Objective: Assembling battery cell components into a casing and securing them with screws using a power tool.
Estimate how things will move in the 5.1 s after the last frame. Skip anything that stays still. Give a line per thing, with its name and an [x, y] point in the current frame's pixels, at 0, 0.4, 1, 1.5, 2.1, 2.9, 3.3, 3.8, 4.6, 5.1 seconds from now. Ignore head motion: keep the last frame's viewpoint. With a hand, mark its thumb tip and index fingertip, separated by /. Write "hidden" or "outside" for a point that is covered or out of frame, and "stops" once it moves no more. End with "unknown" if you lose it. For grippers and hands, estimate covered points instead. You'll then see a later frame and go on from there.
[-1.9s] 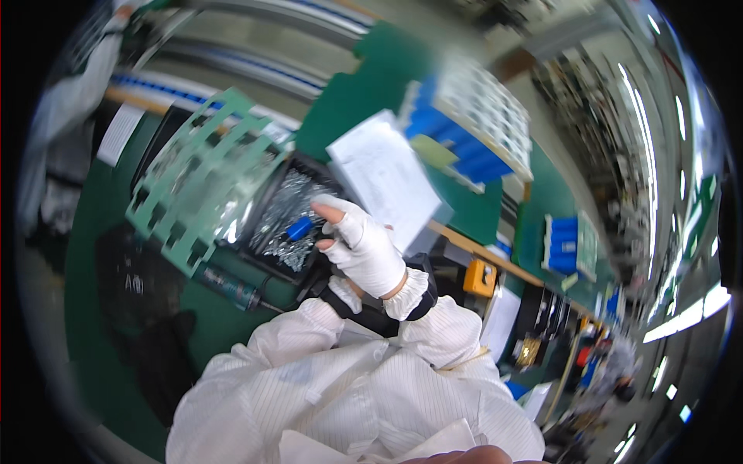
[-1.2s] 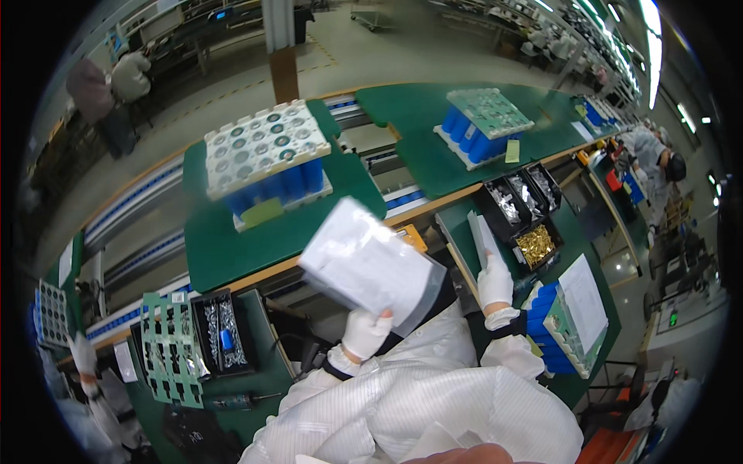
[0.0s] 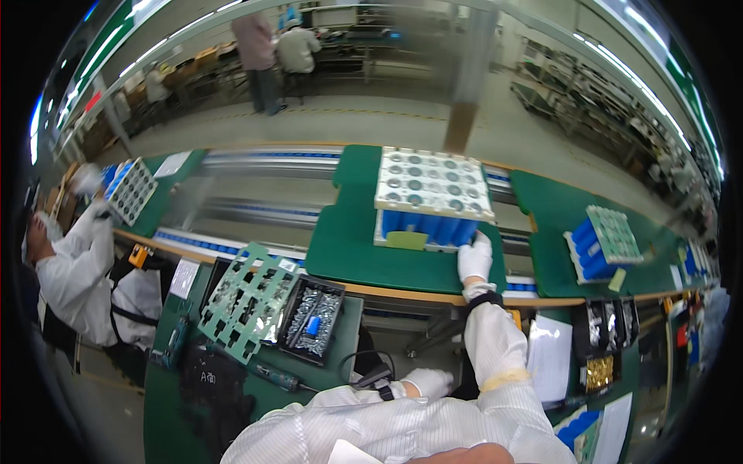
left hand: [447, 387]/[446, 382] [446, 392]/[445, 389] [447, 391]/[447, 389] [453, 383]/[454, 381] [452, 383]/[453, 380] [461, 377]/[461, 374] [462, 372]/[463, 370] [461, 370]/[461, 368] [453, 371]/[453, 369] [454, 372]/[454, 370]
right hand: [469, 243]/[473, 230] [482, 233]/[481, 225] [489, 220]/[481, 215] [493, 217]/[490, 213] [491, 220]/[489, 220] [501, 214]/[497, 214] [502, 215]/[503, 213] [501, 213]/[502, 211] [498, 214]/[499, 213] [511, 257]/[514, 259]

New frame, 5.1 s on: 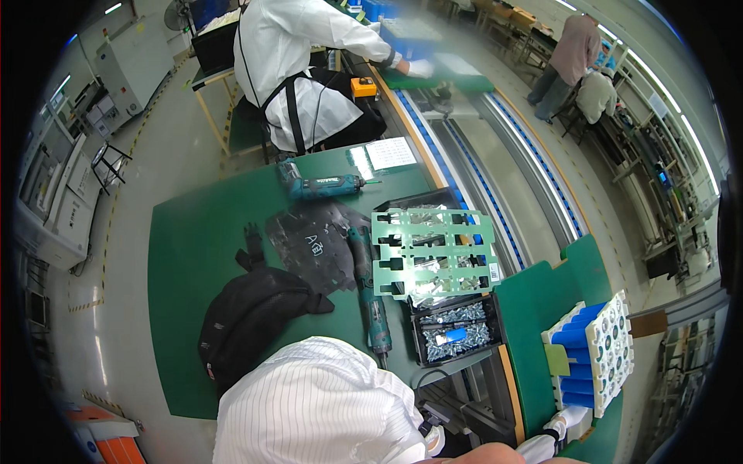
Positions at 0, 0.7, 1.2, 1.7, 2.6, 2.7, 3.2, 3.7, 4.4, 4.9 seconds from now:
black marker pen: hidden hidden hidden hidden [526, 366] [525, 400] [528, 436] [580, 459] [617, 394] [616, 395]
black marker cap: hidden hidden hidden hidden hidden hidden hidden outside [609, 338] [608, 343]
left hand: [434, 442]/[435, 440] [423, 455]/[423, 448] [446, 450]/[443, 444] [457, 453]/[467, 448] [474, 435]/[473, 431] [476, 431]/[476, 429] [500, 438]/[509, 421] outside [609, 344]/[606, 336] [607, 347]/[607, 341]
right hand: [548, 426]/[546, 428] [586, 401]/[586, 392] [588, 428]/[590, 418] [469, 328]/[467, 322] [525, 396]/[523, 381] [526, 413]/[522, 403] [531, 437]/[530, 432] [588, 455]/[581, 450] [618, 383]/[619, 382] [616, 385]/[615, 385]

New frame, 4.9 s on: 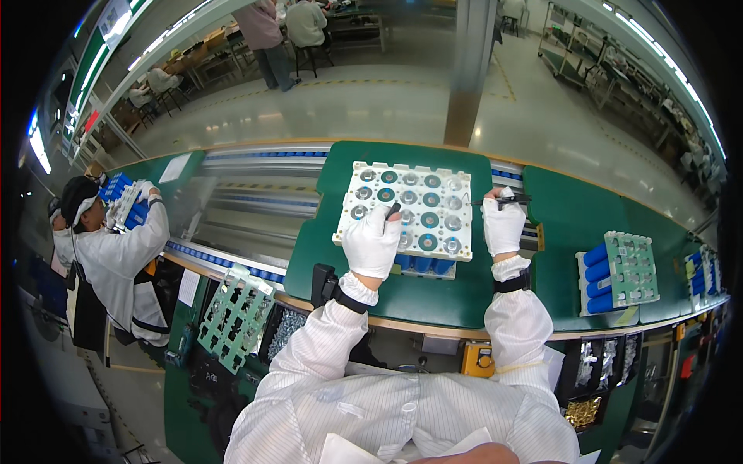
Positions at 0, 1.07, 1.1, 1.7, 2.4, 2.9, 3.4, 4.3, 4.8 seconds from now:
blue battery cell pack in white holders: [406, 217] [406, 217] [406, 217] [406, 217] [409, 215] [416, 248] [412, 252] [416, 236] [407, 205]
black marker pen: [502, 201] [453, 273] [451, 278] [295, 340] hidden hidden hidden hidden hidden
left hand: [396, 214]/[390, 211] [409, 302]/[402, 291] [412, 312]/[405, 301] [296, 357]/[293, 355] [386, 257]/[350, 241] [357, 211]/[365, 203] [354, 272]/[348, 249] [342, 248]/[346, 243] [342, 230]/[348, 228]
right hand: [486, 197]/[487, 197] [435, 281]/[440, 275] [431, 289]/[438, 281] [522, 185]/[514, 179] [468, 204]/[455, 203] [461, 253]/[451, 258] [449, 213]/[433, 214] [471, 215]/[472, 219] [462, 183]/[461, 191]

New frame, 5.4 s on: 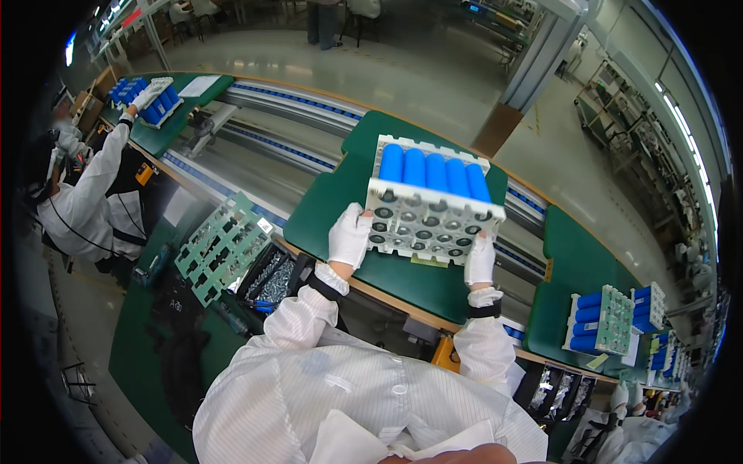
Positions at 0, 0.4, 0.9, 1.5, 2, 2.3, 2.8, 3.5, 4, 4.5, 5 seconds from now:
blue battery cell pack in white holders: [433, 201] [434, 205] [438, 220] [420, 221] [425, 230] stops
green slotted circuit board: [223, 248] [223, 248] [223, 248] [225, 230] [361, 188] [438, 218] [437, 216] [434, 219] [418, 217] stops
left hand: [374, 209]/[368, 212] [383, 186]/[376, 192] [298, 231]/[291, 227] [185, 253]/[189, 251] [290, 203]/[297, 203] [366, 203]/[369, 196] [375, 197]/[376, 176] [348, 236]/[346, 216] [243, 255]/[237, 248] [239, 256]/[236, 255] [241, 241]/[237, 246]
right hand: [483, 231]/[485, 226] [488, 205]/[486, 213] [498, 219]/[495, 221] [482, 230]/[483, 227] [489, 220]/[492, 209] [517, 241]/[507, 225] [495, 229]/[498, 212] [486, 229]/[489, 217] [485, 227]/[485, 218] [486, 228]/[485, 219] [484, 222]/[483, 213]

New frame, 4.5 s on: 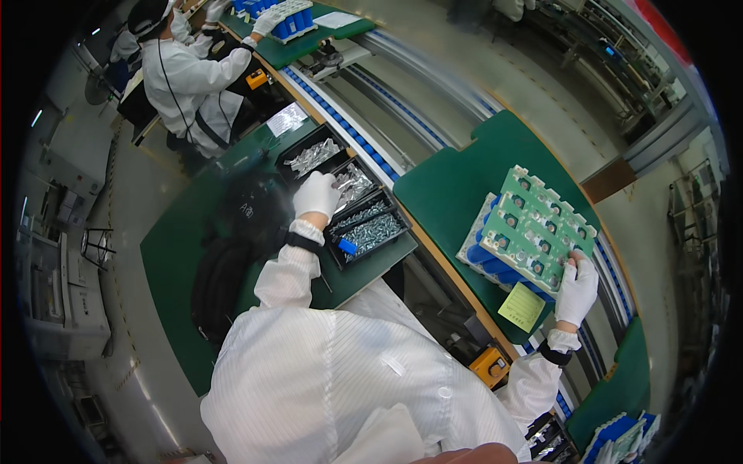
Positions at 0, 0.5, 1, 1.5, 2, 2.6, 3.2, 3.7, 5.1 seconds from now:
small silver metal strips: hidden [350, 175] [486, 202] [489, 191] [496, 179] [501, 188] [505, 199] hidden hidden
left hand: [336, 190]/[332, 188] [347, 176]/[340, 180] [485, 210]/[475, 204] [482, 188]/[484, 181] [499, 186]/[496, 188] [478, 186]/[484, 183] [505, 200]/[499, 203] [477, 194]/[488, 186] [369, 227]/[381, 219]
right hand: [572, 263]/[575, 255] [574, 257]/[577, 248] [498, 204]/[497, 195] [526, 174]/[527, 172] [528, 174]/[529, 173] [518, 192]/[520, 189] [511, 201]/[514, 190] [518, 211]/[516, 201] [497, 226]/[500, 223]

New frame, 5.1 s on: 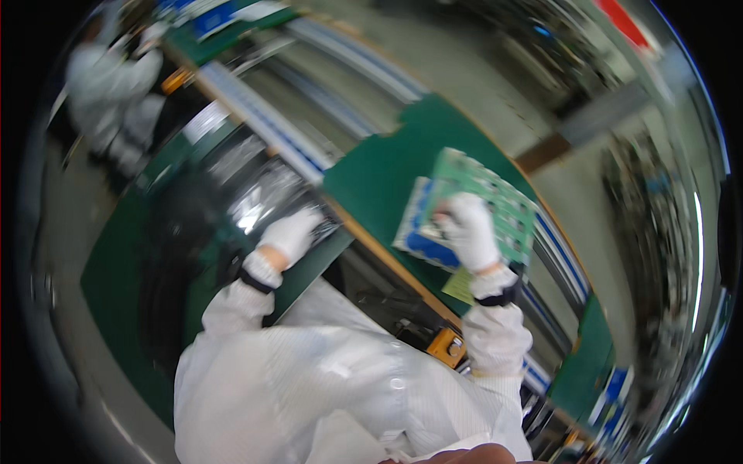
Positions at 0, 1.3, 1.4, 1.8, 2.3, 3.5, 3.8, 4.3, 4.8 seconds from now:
straight teal and black power screwdriver: hidden hidden hidden hidden hidden [221, 243] [304, 208] [548, 125] [552, 134]
left hand: [307, 232]/[318, 221] [259, 181]/[279, 178] [261, 181]/[282, 178] [296, 216]/[295, 216] [287, 192]/[288, 200] [218, 237]/[218, 248] [306, 214]/[303, 211] [442, 157]/[459, 147] [450, 142]/[459, 145]
right hand: [439, 218]/[442, 215] [423, 209]/[422, 204] [423, 209]/[423, 205] [423, 212]/[423, 207] [426, 215]/[428, 210] [438, 232]/[439, 226] [373, 244]/[356, 238] [563, 130]/[534, 120] [556, 136]/[545, 131]

